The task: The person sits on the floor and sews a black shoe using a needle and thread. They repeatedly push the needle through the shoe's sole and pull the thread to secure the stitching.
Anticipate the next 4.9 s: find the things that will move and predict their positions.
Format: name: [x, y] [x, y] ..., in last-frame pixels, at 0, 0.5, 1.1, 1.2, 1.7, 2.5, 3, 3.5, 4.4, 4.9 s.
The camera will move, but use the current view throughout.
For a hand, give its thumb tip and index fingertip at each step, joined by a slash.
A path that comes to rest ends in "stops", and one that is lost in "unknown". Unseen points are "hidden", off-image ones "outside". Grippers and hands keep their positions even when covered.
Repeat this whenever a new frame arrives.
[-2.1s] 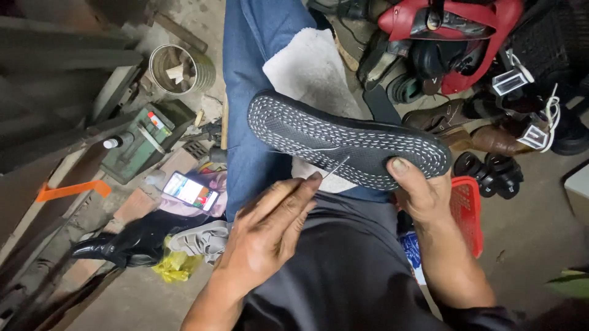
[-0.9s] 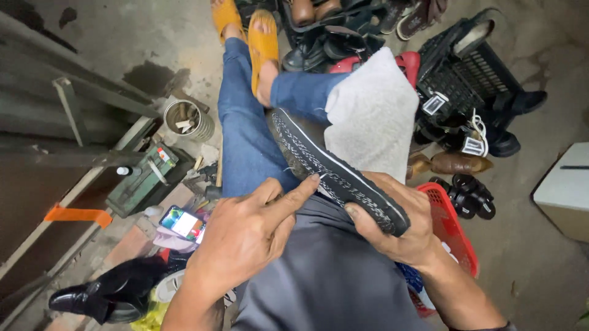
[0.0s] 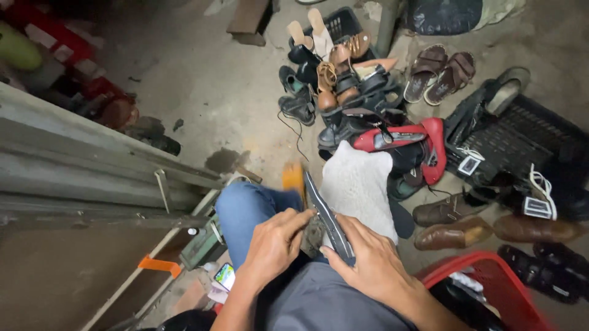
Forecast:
black shoe sole with white stitching: [328, 217] [306, 205] [282, 195] [282, 195] [298, 195] [280, 191] [280, 191] [298, 191] [282, 192] [282, 192]
sewing awl needle: [295, 210] [295, 202] [281, 198] [277, 197] hidden hidden [277, 198] [262, 205] [232, 220] hidden
white thread: hidden hidden hidden hidden hidden [279, 215] [295, 198] [287, 206] [269, 222] [260, 195]
left hand: [298, 229]/[313, 213] [288, 208]/[295, 199] [274, 203]/[281, 197] [270, 203]/[278, 196] [279, 193]/[280, 198] [253, 214]/[242, 232] [279, 206]/[278, 195] [288, 202]/[287, 215] [229, 226]/[232, 229] [256, 208]/[255, 197]
right hand: [326, 250]/[331, 215] [300, 226]/[307, 200] [295, 194]/[294, 192] [289, 193]/[290, 197] [315, 196]/[299, 189] [307, 199]/[309, 194] [300, 183]/[298, 187] [297, 205]/[311, 208] [311, 219]/[312, 200] [308, 167]/[309, 160]

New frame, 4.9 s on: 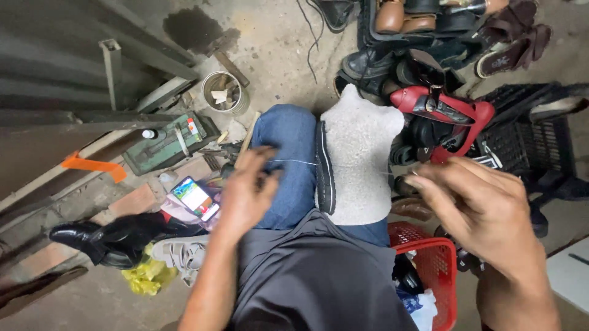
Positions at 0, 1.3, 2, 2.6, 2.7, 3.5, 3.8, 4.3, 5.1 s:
black shoe sole with white stitching: [324, 167] [346, 168] [357, 166] [359, 166] [359, 167] [329, 172] stops
sewing awl needle: hidden [328, 193] [353, 169] [352, 171] [349, 171] [316, 174] [316, 173] [313, 174] [310, 178]
white thread: [293, 162] [285, 171] [289, 168] [289, 168] [289, 168] [353, 167] [335, 169] [331, 175] [273, 168]
left hand: [279, 173]/[278, 155] [331, 185]/[339, 177] [339, 190]/[348, 176] [333, 192]/[345, 180] [328, 193]/[346, 180] [303, 181]/[311, 179] [317, 180]/[316, 175] [318, 183]/[297, 183] [312, 185]/[315, 177]
right hand: [412, 186]/[417, 174] [357, 192]/[367, 196] [379, 183]/[381, 197] [380, 182]/[381, 197] [375, 184]/[379, 196] [378, 167]/[383, 165] [350, 195]/[345, 195] [349, 183]/[343, 158] [320, 206]/[341, 164]

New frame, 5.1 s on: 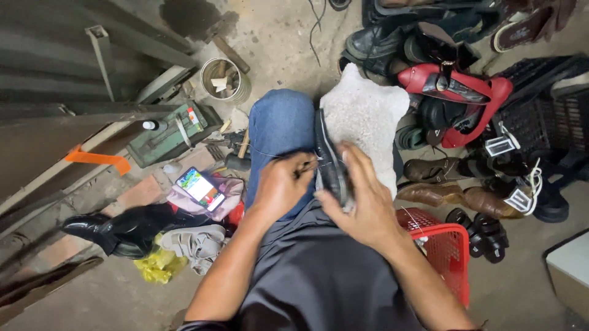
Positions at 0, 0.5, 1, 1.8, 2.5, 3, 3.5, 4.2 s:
black shoe sole with white stitching: [330, 158] [347, 154] [342, 160] [346, 158] [348, 157] [335, 162] [326, 165] [344, 161]
sewing awl needle: [310, 164] [323, 172] [298, 183] [323, 166] [330, 166] hidden hidden [327, 188]
white thread: [271, 154] [280, 157] [310, 175] [280, 152] [281, 152] [294, 191] [298, 166] [275, 158]
left hand: [313, 171]/[315, 163] [325, 166]/[312, 179] [299, 192]/[307, 185] [324, 169]/[329, 160] [332, 169]/[321, 173] [261, 202]/[265, 198] [293, 181]/[292, 157] [334, 184]/[342, 173]
right hand: [320, 193]/[340, 148] [363, 170]/[368, 182] [341, 186]/[356, 183] [352, 180]/[365, 194] [362, 179]/[377, 202] [338, 220]/[359, 202] [347, 178]/[346, 159] [385, 214]/[376, 171]

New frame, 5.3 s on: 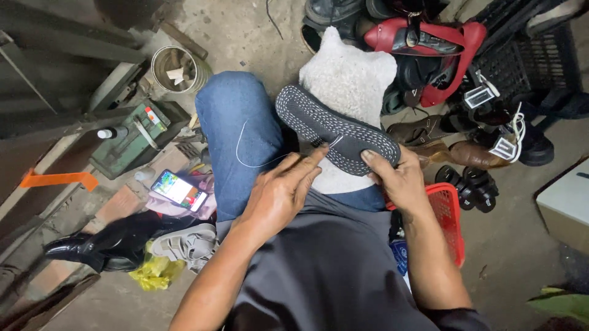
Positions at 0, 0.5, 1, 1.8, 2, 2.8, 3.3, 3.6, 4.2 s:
black shoe sole with white stitching: [337, 131] [336, 130] [338, 132] [293, 143] [293, 143] [293, 143] [293, 143] [315, 139] [317, 140]
sewing awl needle: [334, 143] [335, 141] [331, 144] [278, 149] [282, 149] [218, 173] [269, 158] [278, 157] [293, 156]
white thread: [241, 154] [241, 154] [241, 154] [308, 139] [305, 149] [261, 152] [266, 144] [257, 149] [300, 148]
left hand: [319, 171]/[327, 153] [316, 168]/[331, 153] [310, 168]/[328, 153] [269, 154]/[281, 150] [284, 151]/[289, 148] [249, 174]/[213, 182] [279, 163]/[279, 153] [287, 183]/[292, 182] [305, 155]/[298, 153]
right hand: [364, 154]/[367, 163] [365, 156]/[370, 168] [357, 159]/[366, 174] [358, 121]/[366, 104] [318, 153]/[317, 150] [323, 156]/[316, 147] [297, 223]/[300, 144] [327, 167]/[338, 166] [333, 171]/[348, 183]

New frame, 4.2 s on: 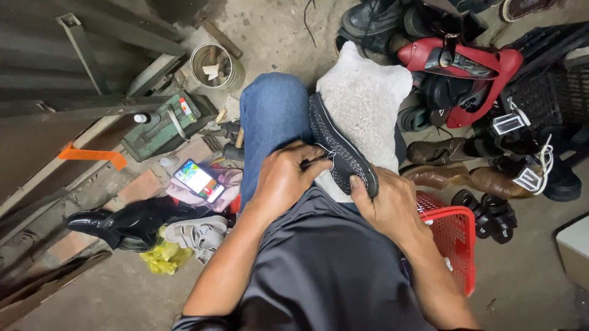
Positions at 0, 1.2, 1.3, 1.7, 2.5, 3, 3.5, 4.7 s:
black shoe sole with white stitching: [341, 147] [332, 151] [332, 151] [342, 148] [360, 140] [359, 140] [358, 141] [324, 143]
sewing awl needle: [318, 159] [310, 183] [314, 184] [324, 187] [357, 153] [362, 153] [353, 155] [309, 151]
white thread: [326, 153] [266, 160] [267, 159] [273, 160] [285, 153] [285, 153] [285, 153] [340, 150]
left hand: [329, 160]/[323, 157] [315, 183]/[323, 171] [321, 179]/[328, 168] [332, 177]/[341, 165] [344, 179]/[352, 158] [338, 172]/[353, 164] [330, 172]/[350, 162] [316, 154]/[313, 153]
right hand: [354, 179]/[367, 192] [376, 159]/[383, 175] [399, 165]/[395, 191] [370, 199]/[374, 192] [383, 170]/[388, 181] [383, 170]/[389, 182] [369, 172]/[379, 178] [346, 160]/[338, 157]

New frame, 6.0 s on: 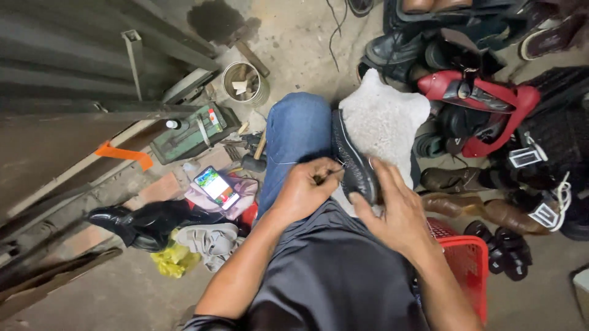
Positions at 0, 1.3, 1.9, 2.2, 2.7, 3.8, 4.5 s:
black shoe sole with white stitching: [352, 158] [356, 164] [356, 164] [364, 161] [385, 155] [382, 154] [338, 155]
sewing awl needle: [331, 173] hidden [336, 192] [342, 192] [368, 170] [378, 173] [324, 163]
white thread: [290, 164] [310, 165] [294, 165] [295, 166] [298, 162] [298, 162] [350, 163]
left hand: [340, 175]/[343, 171] [287, 173]/[288, 159] [345, 189]/[351, 179] [349, 185]/[356, 175] [352, 185]/[364, 168] [359, 188]/[376, 178] [312, 168]/[326, 167]
right hand: [350, 196]/[369, 158] [364, 180]/[365, 164] [420, 204]/[400, 206] [376, 209]/[395, 211] [397, 187]/[400, 187] [396, 188]/[403, 196] [409, 155]/[415, 158]

